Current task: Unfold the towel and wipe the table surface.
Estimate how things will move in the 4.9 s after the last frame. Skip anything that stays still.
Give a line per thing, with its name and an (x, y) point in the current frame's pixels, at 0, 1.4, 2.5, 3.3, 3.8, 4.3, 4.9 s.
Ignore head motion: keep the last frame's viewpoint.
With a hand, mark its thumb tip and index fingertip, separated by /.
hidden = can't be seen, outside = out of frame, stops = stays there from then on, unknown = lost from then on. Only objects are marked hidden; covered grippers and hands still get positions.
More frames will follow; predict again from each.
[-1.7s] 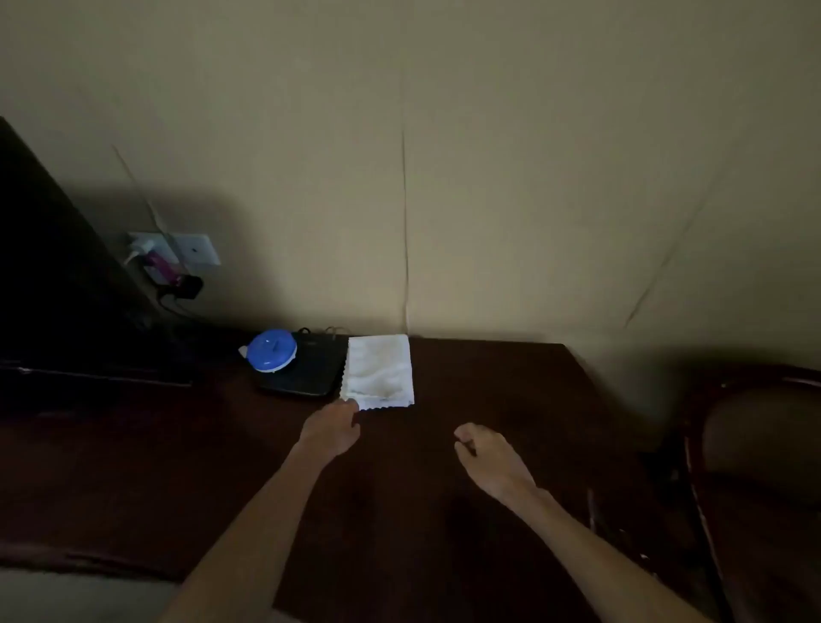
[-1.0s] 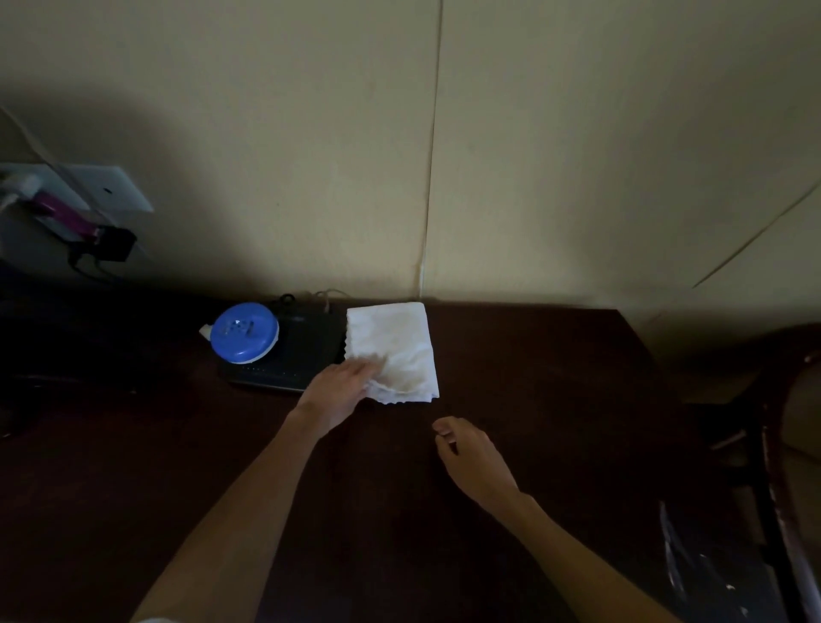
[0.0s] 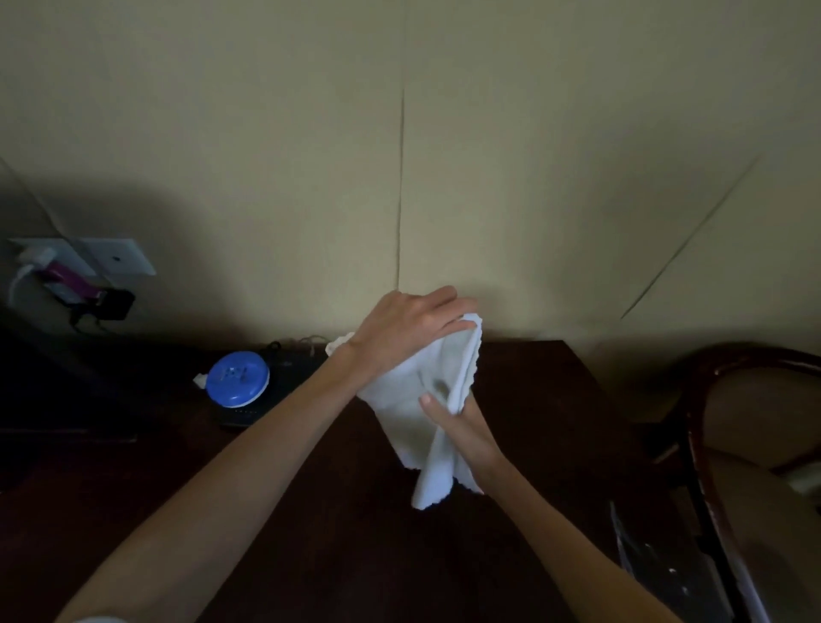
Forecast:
white towel with scalloped edges: (421, 398) (607, 503) outside (575, 464) outside (578, 499) (528, 381)
left hand: (468, 319)/(463, 307) (523, 579)/(548, 560) outside/(596, 615) (568, 455)/(551, 426) outside/(607, 604) (568, 491)/(549, 458) (523, 375)/(509, 353)
right hand: (415, 394)/(429, 365) (644, 542)/(611, 510) outside/(634, 604) (577, 449)/(577, 419) outside/(639, 597) (578, 482)/(575, 450) (532, 370)/(533, 349)

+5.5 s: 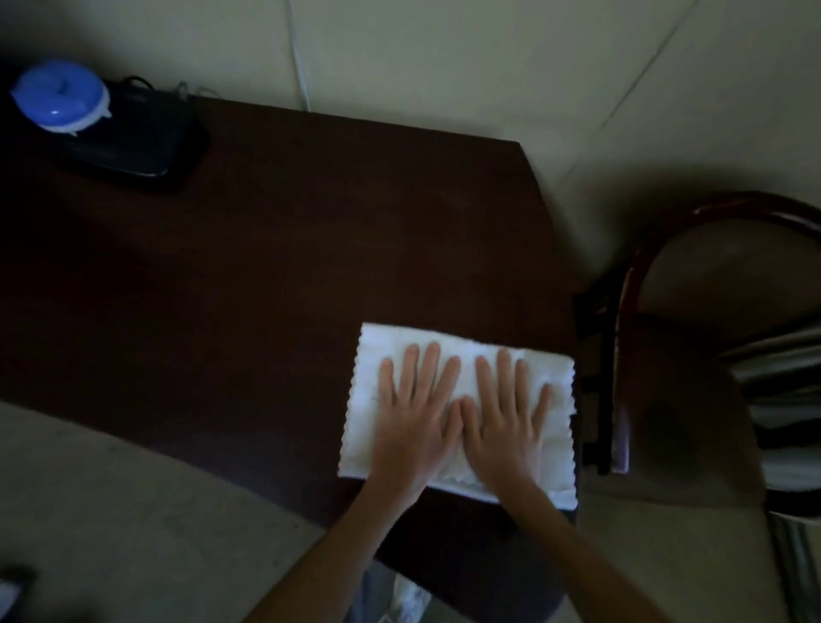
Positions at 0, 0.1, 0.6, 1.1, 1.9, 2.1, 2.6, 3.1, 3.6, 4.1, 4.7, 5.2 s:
white towel with scalloped edges: (460, 415) (460, 479) (473, 331) (467, 340) (358, 373) (349, 271) (357, 165) (238, 370) (265, 266) (299, 163) (277, 374) (380, 362)
left hand: (454, 403)/(448, 363) (456, 469)/(447, 423) (468, 321)/(460, 287) (460, 333)/(454, 296) (348, 366)/(342, 322) (338, 260)/(333, 227) (345, 156)/(342, 130) (226, 365)/(220, 317) (251, 254)/(249, 219) (284, 149)/(283, 118) (263, 365)/(260, 318) (368, 355)/(359, 310)
right hand: (470, 403)/(488, 364) (470, 465)/(490, 421) (481, 317)/(492, 286) (474, 332)/(490, 297) (365, 369)/(380, 332) (352, 267)/(367, 235) (358, 166)/(374, 135) (243, 369)/(260, 328) (266, 261)/(284, 224) (297, 158)/(316, 130) (282, 374)/(304, 333) (380, 360)/(402, 318)

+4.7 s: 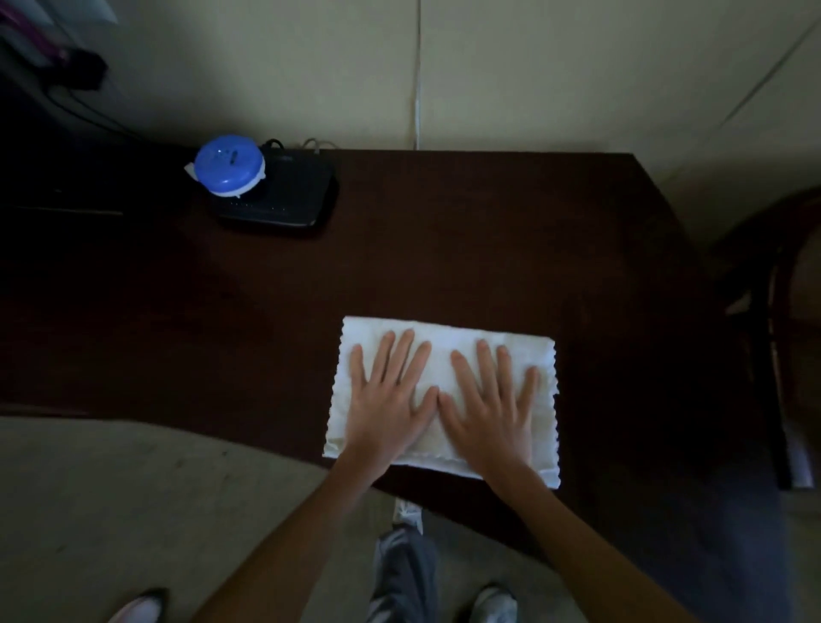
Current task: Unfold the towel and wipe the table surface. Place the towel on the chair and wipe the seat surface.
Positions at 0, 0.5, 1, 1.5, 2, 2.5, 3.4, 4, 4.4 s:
white towel with scalloped edges: (444, 398) (539, 381) (551, 206) (583, 276) (648, 421) (654, 415) outside outside outside
left hand: (431, 391)/(421, 346) (528, 375)/(509, 331) (544, 198)/(528, 172) (575, 271)/(559, 235) (640, 419)/(616, 369) (616, 488)/(610, 446) outside outside outside
right hand: (448, 399)/(462, 357) (538, 379)/(551, 336) (554, 201)/(563, 173) (587, 277)/(602, 243) (664, 427)/(664, 382) (663, 496)/(662, 459) outside outside outside

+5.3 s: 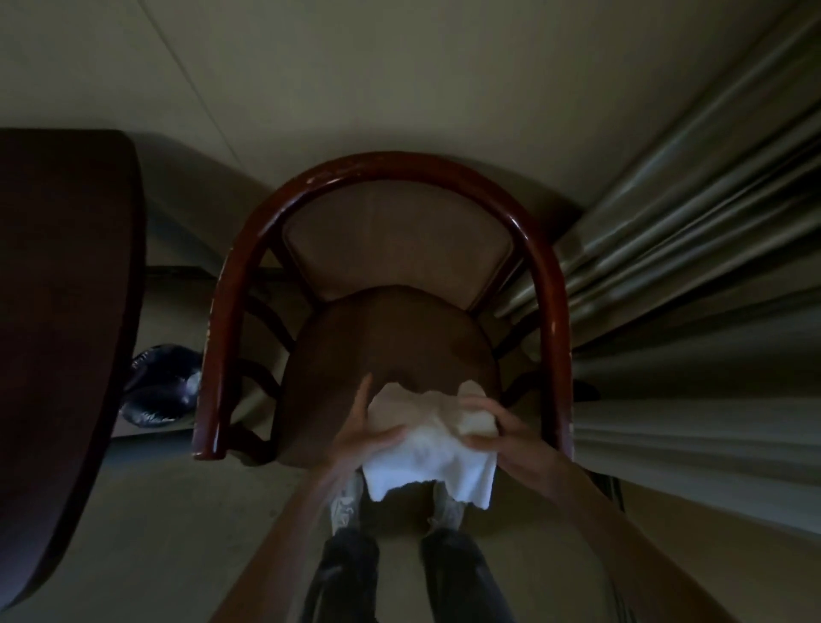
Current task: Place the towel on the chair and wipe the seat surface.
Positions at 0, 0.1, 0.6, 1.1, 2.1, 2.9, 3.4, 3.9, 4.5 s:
white towel with scalloped edges: (430, 442) (429, 439) (404, 416) (388, 450) (360, 419) (358, 451) (352, 367) (352, 371) (360, 431)
left hand: (412, 434)/(376, 378) (412, 449)/(397, 391) (371, 421)/(363, 402) (360, 420)/(351, 422) (344, 434)/(347, 408) (343, 483)/(351, 461) (340, 360)/(344, 353) (331, 404)/(338, 377) (325, 456)/(338, 434)
right hand: (461, 447)/(453, 405) (459, 455)/(450, 415) (437, 412)/(445, 396) (420, 417)/(427, 411) (371, 420)/(382, 395) (364, 476)/(361, 454) (365, 367)/(361, 352) (359, 396)/(356, 368) (367, 449)/(355, 422)

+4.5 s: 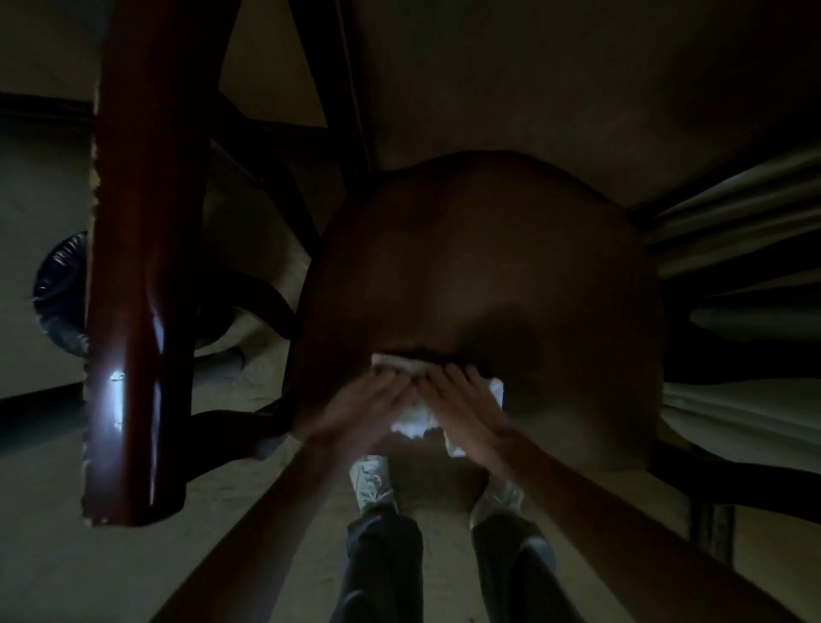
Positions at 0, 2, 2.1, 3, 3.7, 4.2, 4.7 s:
white towel with scalloped edges: (434, 401) (450, 384) (452, 326) (447, 415) (445, 433) (444, 391) (447, 439)
left hand: (375, 440)/(397, 404) (403, 405)/(421, 381) (410, 341)/(421, 328) (395, 451)/(411, 432) (393, 508)/(410, 461) (400, 439)/(412, 398) (427, 480)/(407, 413)
right hand: (444, 431)/(422, 383) (463, 420)/(450, 387) (459, 333)/(449, 313) (441, 468)/(438, 430) (447, 505)/(440, 454) (439, 438)/(441, 402) (453, 445)/(439, 410)

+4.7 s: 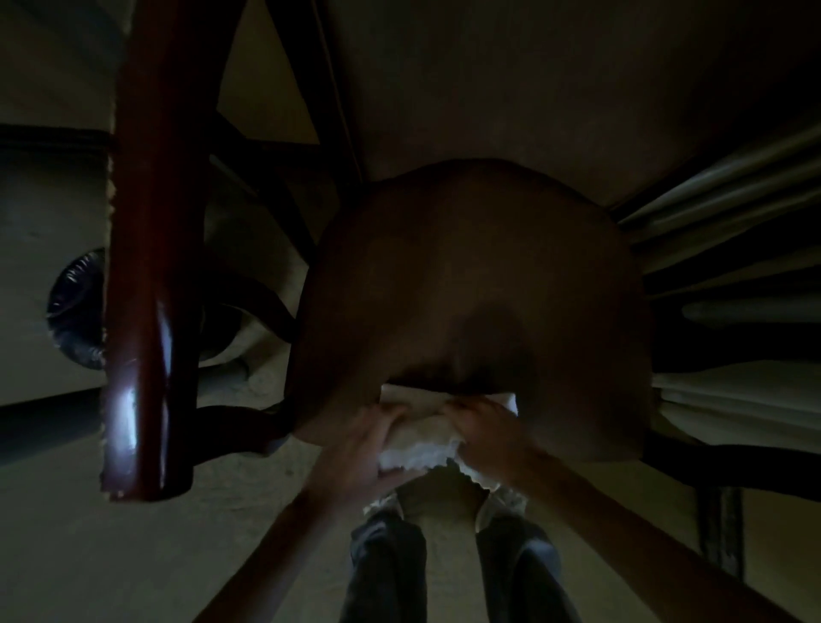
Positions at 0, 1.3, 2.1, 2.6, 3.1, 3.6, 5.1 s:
white towel with scalloped edges: (443, 430) (499, 328) (598, 269) (511, 287) (397, 235) (391, 319) hidden
left hand: (423, 468)/(403, 406) (466, 316)/(454, 299) (507, 171)/(536, 182) (490, 260)/(470, 235) (374, 237)/(343, 196) (354, 329)/(319, 333) unknown
right hand: (449, 437)/(434, 404) (498, 303)/(503, 291) (626, 228)/(563, 197) (535, 262)/(559, 223) (437, 238)/(453, 196) (425, 302)/(420, 254) unknown

